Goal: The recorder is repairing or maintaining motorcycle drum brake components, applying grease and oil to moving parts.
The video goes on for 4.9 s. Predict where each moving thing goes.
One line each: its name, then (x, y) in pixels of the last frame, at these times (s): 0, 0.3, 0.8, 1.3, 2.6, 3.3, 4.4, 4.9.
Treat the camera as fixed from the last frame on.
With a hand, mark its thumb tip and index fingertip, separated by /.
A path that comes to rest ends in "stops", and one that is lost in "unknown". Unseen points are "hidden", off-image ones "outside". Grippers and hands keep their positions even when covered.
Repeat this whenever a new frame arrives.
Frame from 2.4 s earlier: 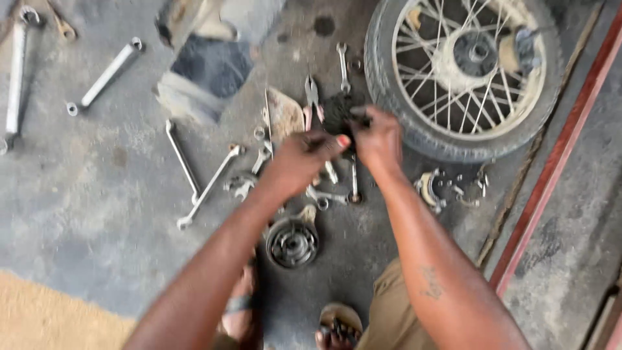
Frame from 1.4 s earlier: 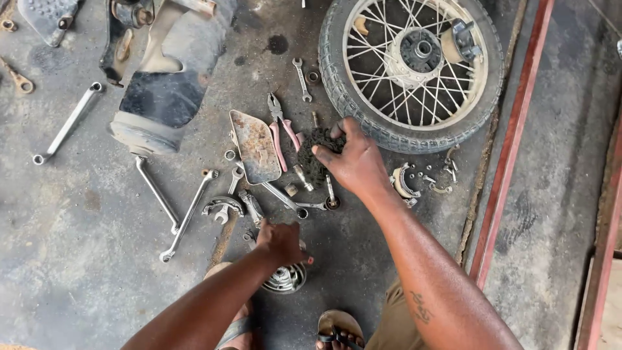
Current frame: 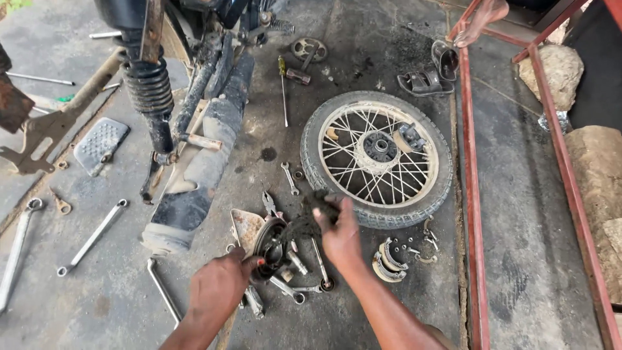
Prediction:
round metal drum brake backing plate: (269, 249) (266, 239) (261, 252) (262, 234) (264, 201) (258, 254) (274, 231) (269, 234)
dark greasy rag: (311, 214) (283, 245) (299, 234) (308, 227) (308, 212) (265, 218) (295, 223) (303, 205)
left hand: (260, 262)/(240, 262) (259, 248)/(241, 253) (252, 269)/(226, 277) (244, 244)/(228, 256) (235, 229)/(252, 227) (276, 255)/(288, 265) (253, 232)/(280, 243) (263, 251)/(278, 263)
right hand: (316, 219)/(316, 205) (270, 256)/(279, 235) (305, 223)/(308, 220) (311, 235)/(314, 230) (293, 236)/(292, 212) (273, 231)/(270, 221) (301, 234)/(294, 223) (302, 218)/(300, 205)

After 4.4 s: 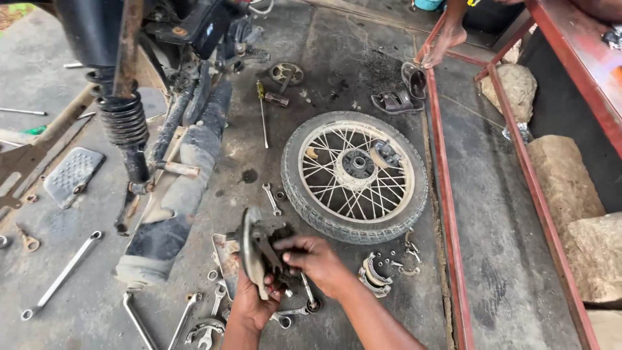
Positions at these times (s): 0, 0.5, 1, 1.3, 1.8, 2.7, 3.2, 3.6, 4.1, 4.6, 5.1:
round metal drum brake backing plate: (259, 253) (253, 258) (248, 256) (254, 251) (264, 249) (265, 233) (246, 231) (243, 225) (231, 225) (272, 237) (267, 247)
dark greasy rag: (280, 243) (288, 225) (253, 289) (237, 296) (298, 221) (293, 241) (270, 260) (273, 243) (259, 249) (309, 242) (300, 245)
left hand: (238, 255)/(266, 264) (249, 273)/(265, 285) (250, 270)/(265, 262) (231, 265)/(251, 261) (273, 259)/(251, 278) (273, 249)/(255, 259) (254, 247)/(240, 266) (249, 239)/(232, 252) (231, 240)/(227, 257) (272, 248)/(256, 262) (263, 255)/(247, 275)
right hand: (286, 253)/(279, 243) (286, 238)/(284, 225) (254, 266)/(254, 243) (269, 277)/(267, 263) (305, 231)/(302, 221) (311, 226)/(292, 209) (266, 266)/(263, 251) (293, 249)/(280, 239) (273, 268)/(257, 258) (331, 229)/(320, 218) (303, 236)/(301, 225)

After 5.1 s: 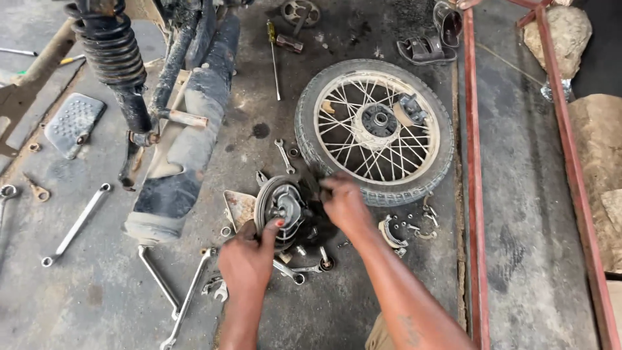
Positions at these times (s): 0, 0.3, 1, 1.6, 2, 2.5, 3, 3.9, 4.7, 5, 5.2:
round metal drum brake backing plate: (281, 211) (265, 199) (276, 207) (291, 216) (291, 212) (281, 201) (277, 198) (296, 210) (280, 211) (270, 208) (261, 207)
dark greasy rag: (315, 209) (283, 189) (301, 204) (339, 217) (307, 191) (307, 195) (307, 191) (307, 187) (320, 187) (278, 231) (301, 232)
left hand: (277, 220)/(260, 239) (257, 208)/(262, 224) (273, 215)/(255, 219) (286, 226)/(263, 227) (287, 223)/(271, 222) (288, 218)/(274, 230) (274, 214)/(259, 223) (300, 221)/(281, 222) (271, 215)/(258, 227) (262, 221)/(258, 238) (245, 219)/(247, 233)
right hand: (319, 199)/(316, 188) (273, 225)/(272, 211) (295, 224)/(293, 216) (334, 206)/(329, 200) (323, 205)/(311, 196) (307, 203)/(305, 193) (307, 201)/(309, 187) (323, 197)/(313, 186) (323, 205)/(322, 197) (283, 235)/(281, 231) (321, 193)/(316, 187)

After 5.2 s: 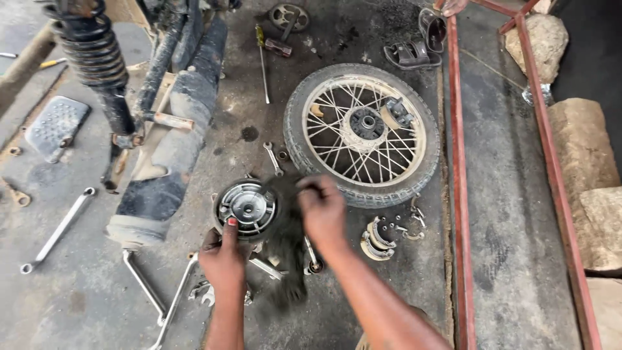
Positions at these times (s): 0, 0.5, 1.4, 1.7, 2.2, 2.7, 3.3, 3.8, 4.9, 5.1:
round metal drum brake backing plate: (246, 209) (262, 214) (268, 222) (263, 234) (260, 230) (260, 236) (266, 252) (276, 264) (301, 275) (296, 278)
dark greasy rag: (285, 233) (268, 204) (337, 205) (298, 221) (239, 234) (291, 215) (370, 247) outside (352, 329) (349, 299)
left hand: (230, 221)/(232, 236) (252, 223)/(244, 223) (223, 232)/(246, 237) (264, 239)/(268, 255) (258, 237)/(285, 250) (257, 239)/(270, 260) (260, 263)/(278, 263) (262, 264)/(288, 278) (286, 273)/(289, 290) (281, 278)/(288, 296)
right hand: (305, 194)/(300, 188) (282, 207)/(275, 197) (347, 198)/(338, 205) (289, 216)/(295, 209) (249, 256)/(245, 248) (277, 237)/(278, 223) (368, 250)/(359, 237) (328, 277)/(323, 264) (360, 326)/(370, 325) (361, 299)/(367, 292)

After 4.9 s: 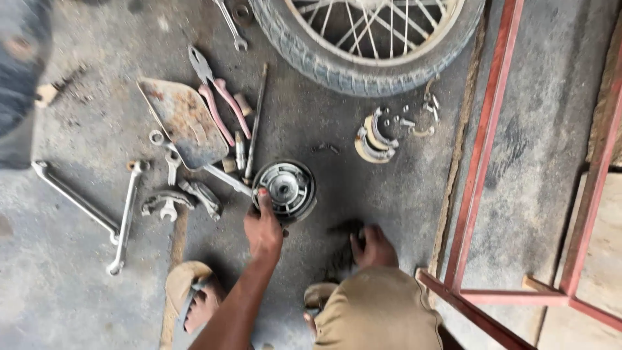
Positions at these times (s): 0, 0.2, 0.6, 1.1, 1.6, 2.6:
round metal drum brake backing plate: (285, 190) (278, 193) (265, 198) (270, 197) (275, 197) (299, 216)
dark greasy rag: (345, 245) (344, 218) (325, 187) (325, 187) (332, 190) (341, 261)
left hand: (264, 190)/(271, 206) (258, 196)/(270, 212) (244, 199)/(256, 215) (250, 198)/(255, 213) (254, 198)/(263, 213) (277, 221)/(295, 226)
right hand: (353, 236)/(364, 235) (357, 212)/(364, 205) (319, 160)/(317, 142) (331, 162)/(329, 154) (338, 162)/(337, 152) (328, 247)/(322, 230)

